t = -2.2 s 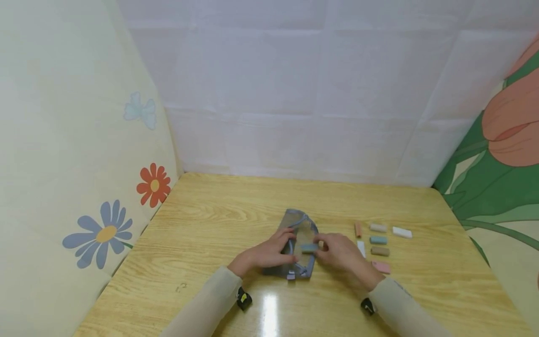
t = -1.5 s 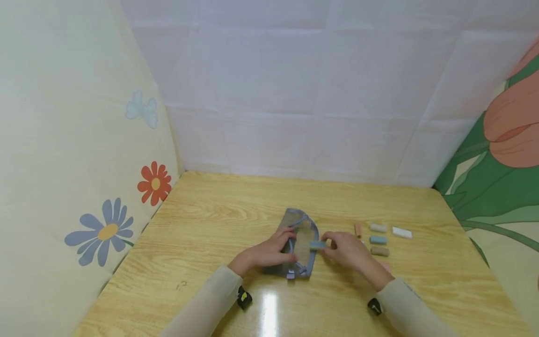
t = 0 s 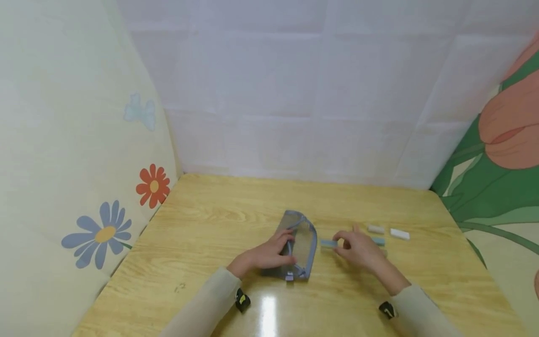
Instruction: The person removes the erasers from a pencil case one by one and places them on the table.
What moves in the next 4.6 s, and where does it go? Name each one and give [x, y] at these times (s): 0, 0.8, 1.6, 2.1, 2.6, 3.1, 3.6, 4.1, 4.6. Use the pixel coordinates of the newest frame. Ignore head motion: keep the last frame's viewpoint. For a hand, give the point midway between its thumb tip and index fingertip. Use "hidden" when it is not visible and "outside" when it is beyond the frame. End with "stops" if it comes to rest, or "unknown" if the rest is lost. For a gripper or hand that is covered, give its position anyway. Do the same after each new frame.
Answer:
gray-green rectangular eraser: [329, 243] [346, 241] [360, 238] [370, 238] [385, 237] [393, 238] [396, 240] [398, 242] [399, 244]
right hand: [324, 245] [342, 243] [355, 242] [365, 242] [381, 241] [388, 241] [393, 243] stops

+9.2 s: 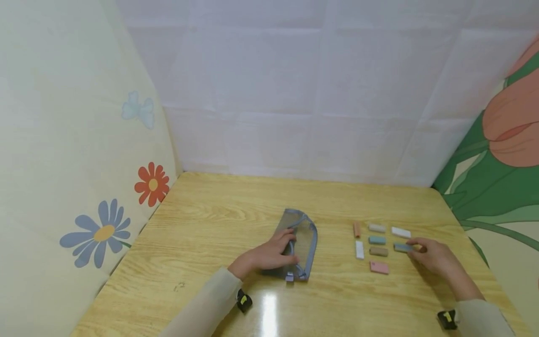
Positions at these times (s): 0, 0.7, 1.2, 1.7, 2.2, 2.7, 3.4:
left hand: [289, 248] [291, 247] [293, 247] [298, 246] [299, 240] [291, 233] [275, 226]
right hand: [400, 247] [399, 247] [400, 246] [397, 244] [392, 240] [383, 237] [365, 232]

